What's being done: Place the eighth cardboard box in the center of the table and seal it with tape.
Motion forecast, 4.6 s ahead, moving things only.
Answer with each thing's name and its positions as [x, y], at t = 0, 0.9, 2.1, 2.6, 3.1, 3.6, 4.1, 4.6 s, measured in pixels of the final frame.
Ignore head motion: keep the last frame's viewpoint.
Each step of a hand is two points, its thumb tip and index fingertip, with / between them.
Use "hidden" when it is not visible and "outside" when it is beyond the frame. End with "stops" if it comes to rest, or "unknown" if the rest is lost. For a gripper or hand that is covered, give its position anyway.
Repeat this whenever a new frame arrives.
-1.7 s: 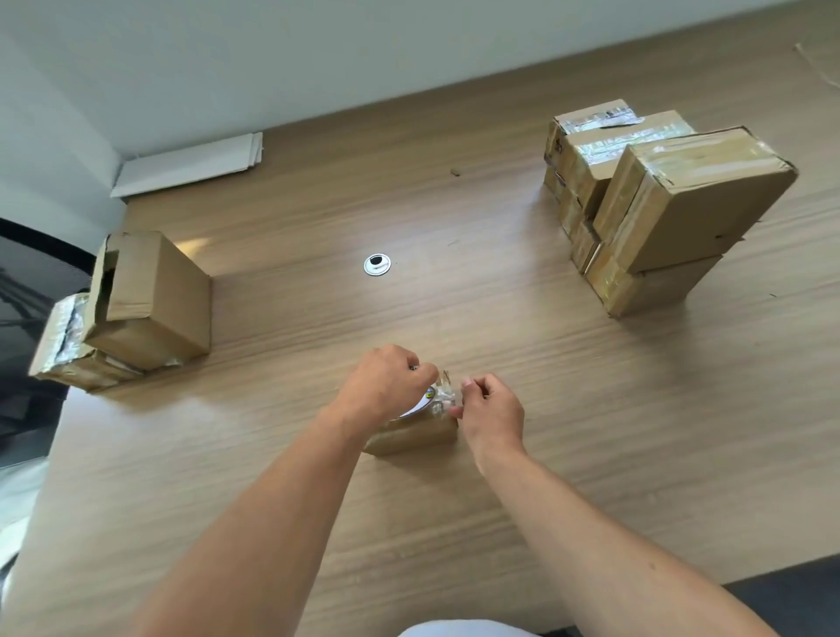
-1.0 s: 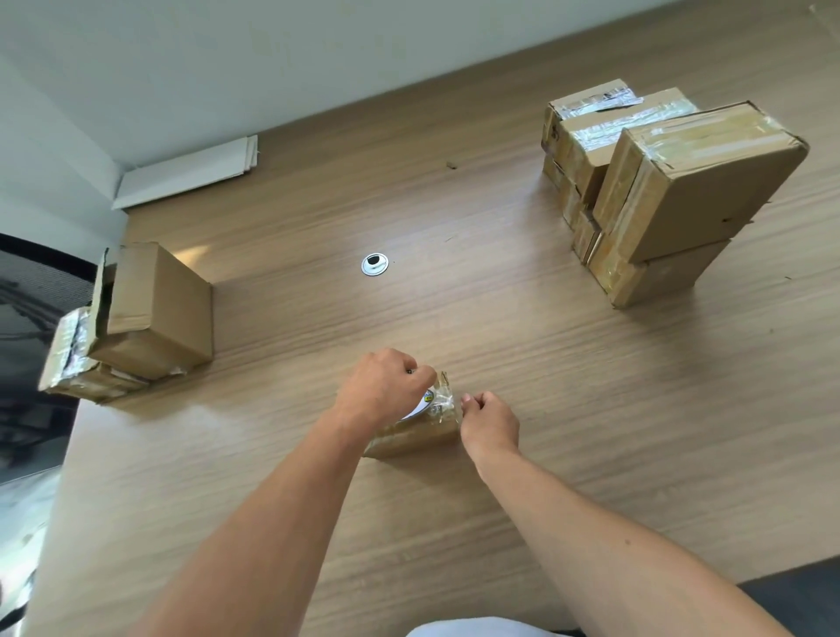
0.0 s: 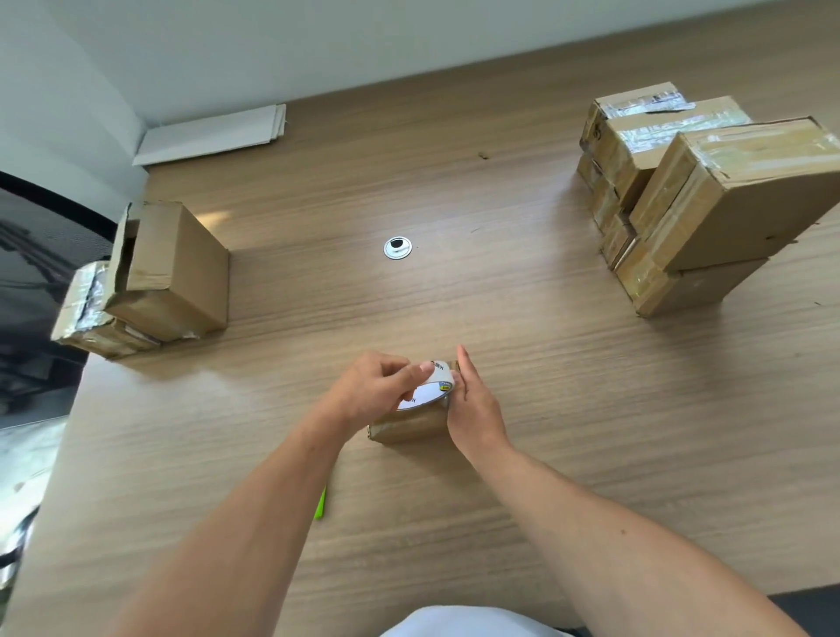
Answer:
small cardboard box: [412, 412] [414, 407] [410, 402] [415, 400] [418, 397] [414, 402] [423, 408] [444, 410]
roll of clear tape: [425, 386] [400, 395] [345, 403] [343, 411] [354, 399] [369, 393] [412, 379] [456, 375]
left hand: [434, 361]/[406, 398] [406, 376]/[383, 406] [352, 380]/[321, 410] [355, 391]/[323, 413] [365, 377]/[336, 402] [366, 378]/[373, 385] [416, 363]/[407, 382] [475, 360]/[455, 373]
right hand: [458, 370]/[463, 342] [430, 376]/[457, 345] [421, 378]/[453, 351] [428, 377]/[457, 352] [434, 370]/[459, 351] [452, 373]/[467, 364] [466, 372]/[456, 402] [461, 356]/[449, 352]

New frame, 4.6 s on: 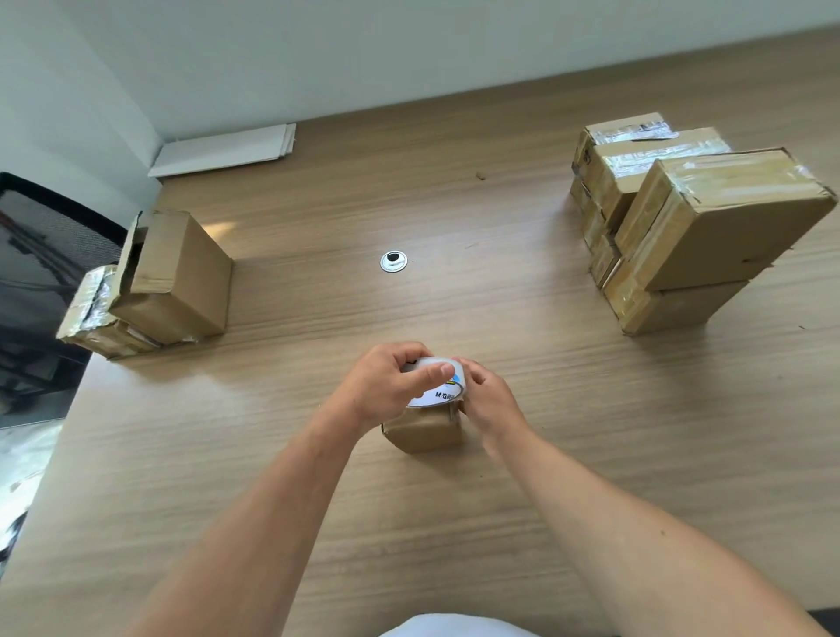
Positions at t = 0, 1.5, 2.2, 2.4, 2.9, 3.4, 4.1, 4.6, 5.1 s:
roll of clear tape: [434, 382] [404, 388] [399, 397] [395, 393] [404, 397] [372, 400] [376, 400] [349, 408] [345, 414]
left hand: [452, 368]/[434, 381] [407, 357]/[384, 395] [399, 367]/[386, 406] [395, 363]/[376, 399] [388, 375]/[373, 414] [367, 378]/[344, 413] [371, 371]/[348, 413] [346, 377]/[334, 411] [334, 392]/[326, 422]
right hand: [446, 366]/[434, 363] [433, 373]/[429, 378] [439, 378]/[437, 394] [434, 373]/[432, 387] [435, 381]/[434, 374] [426, 375]/[437, 360] [409, 381]/[436, 358] [410, 379]/[440, 358] [397, 390]/[436, 362]

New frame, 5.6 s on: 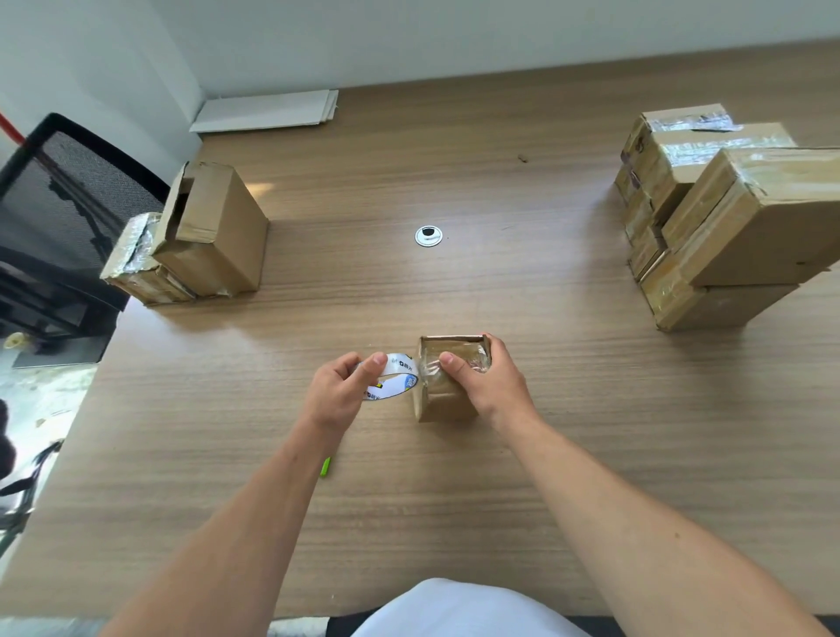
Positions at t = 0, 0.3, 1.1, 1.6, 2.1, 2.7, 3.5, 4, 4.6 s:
small cardboard box: [449, 378] [436, 389] [440, 406] [432, 403] [432, 409] [431, 408] [430, 398] stops
roll of clear tape: [390, 377] [401, 365] [458, 370] [429, 377] [442, 378] [431, 379] [410, 381] [401, 387] [377, 391]
left hand: [384, 353]/[373, 382] [392, 344]/[385, 371] [462, 353]/[447, 379] [425, 353]/[404, 379] [443, 354]/[421, 388] [439, 354]/[403, 386] [417, 366]/[372, 387] [396, 366]/[371, 398] [378, 377]/[344, 402]
right hand: [437, 353]/[465, 339] [452, 355]/[457, 356] [482, 370]/[463, 372] [475, 365]/[465, 367] [460, 365]/[456, 365] [455, 364]/[456, 368] [449, 366]/[459, 375] [438, 371]/[460, 376] [439, 371]/[463, 375]

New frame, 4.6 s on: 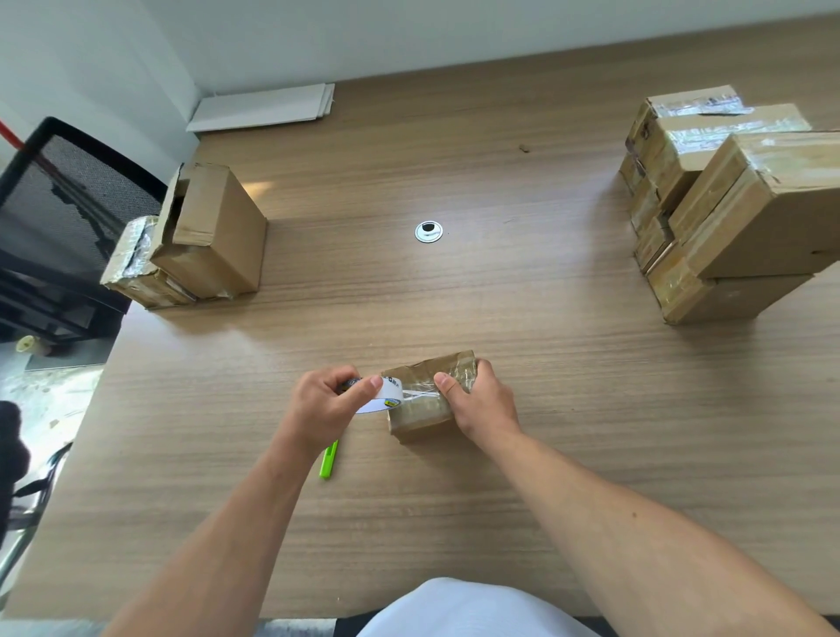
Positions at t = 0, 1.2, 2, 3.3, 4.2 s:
roll of clear tape: [377, 394] [362, 406] [410, 368] [429, 373] [414, 370]
left hand: [377, 380]/[343, 406] [363, 389]/[326, 412] [433, 374]/[416, 379] [447, 353]/[417, 373] [431, 349]/[403, 371]
right hand: [440, 371]/[465, 374] [419, 381]/[463, 353] [437, 356]/[443, 336] [446, 354]/[438, 354] [451, 365]/[405, 360]

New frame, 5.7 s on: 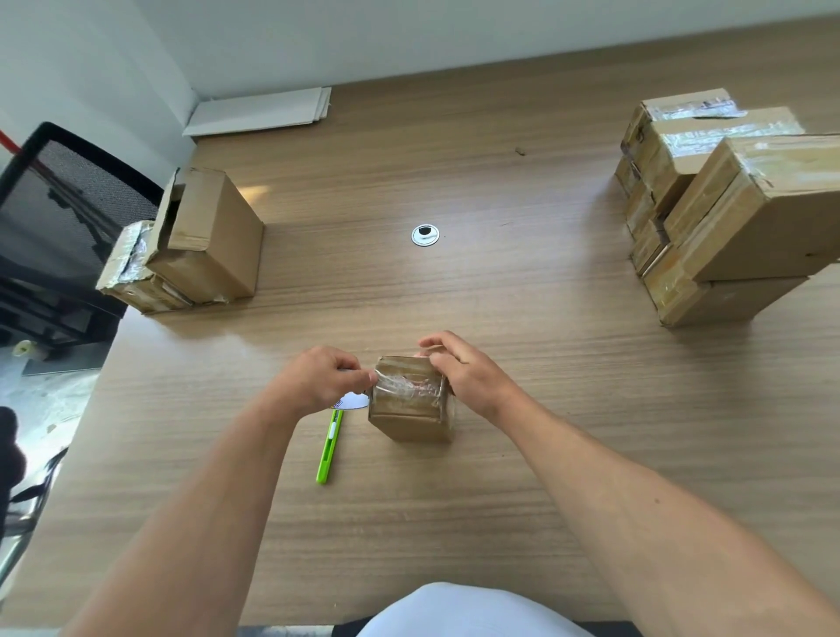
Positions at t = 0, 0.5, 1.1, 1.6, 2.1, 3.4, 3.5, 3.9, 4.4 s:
roll of clear tape: [350, 394] [316, 400] [301, 411] [285, 410] stops
green utility knife: [331, 441] [331, 441] [331, 441] [331, 441] [325, 401] [324, 352] [325, 351] [309, 339] [324, 359]
left hand: [378, 372]/[361, 391] [348, 369]/[348, 392] [367, 381]/[356, 405] [323, 372]/[336, 374] [327, 422]/[330, 405] [361, 374]/[372, 367] [362, 373]/[373, 366] [353, 361]/[363, 354] [363, 385]/[373, 375]
right hand: [430, 353]/[416, 349] [410, 368]/[415, 347] [420, 354]/[427, 372] [424, 356]/[431, 374] [424, 355]/[433, 373] [419, 356]/[424, 371] stops

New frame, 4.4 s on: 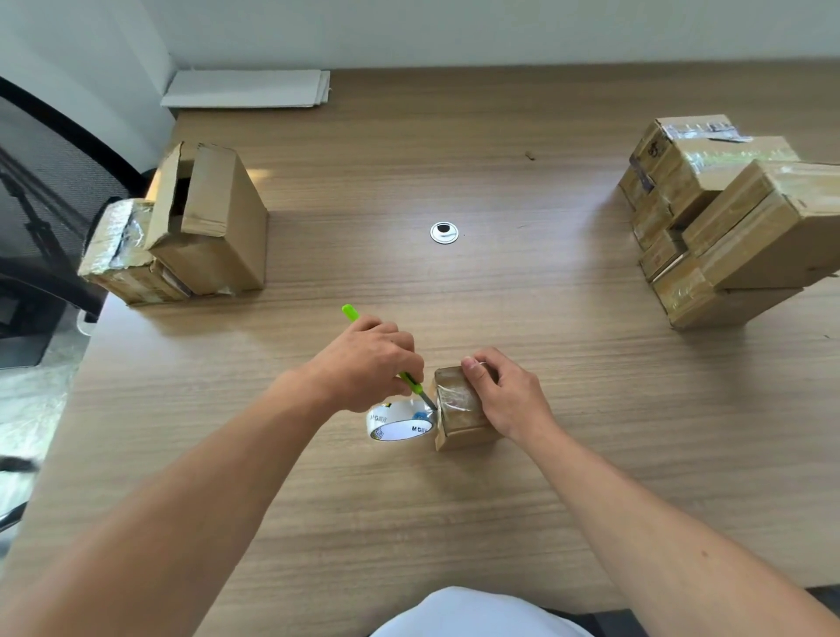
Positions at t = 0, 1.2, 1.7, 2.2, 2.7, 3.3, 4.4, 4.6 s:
small cardboard box: [463, 410] [462, 408] [461, 407] [464, 407] [461, 407] [468, 412] [481, 396] [481, 396]
roll of clear tape: [400, 419] [400, 419] [400, 419] [428, 421] [435, 443] [424, 451] [267, 427] [234, 417]
green utility knife: [390, 359] [336, 384] [348, 451] [343, 467] stops
left hand: [415, 385]/[423, 375] [350, 378]/[364, 367] [363, 435]/[341, 425] [434, 411]/[433, 396] [418, 412]/[420, 412] [384, 397]/[389, 395] [290, 404]/[305, 386] [284, 409]/[296, 399]
right hand: [467, 357]/[467, 372] [466, 357]/[467, 372] [467, 357]/[468, 371] [466, 357]/[468, 372] [461, 357]/[466, 373] [458, 354]/[458, 350] [309, 374]/[312, 382] [299, 382]/[297, 384]

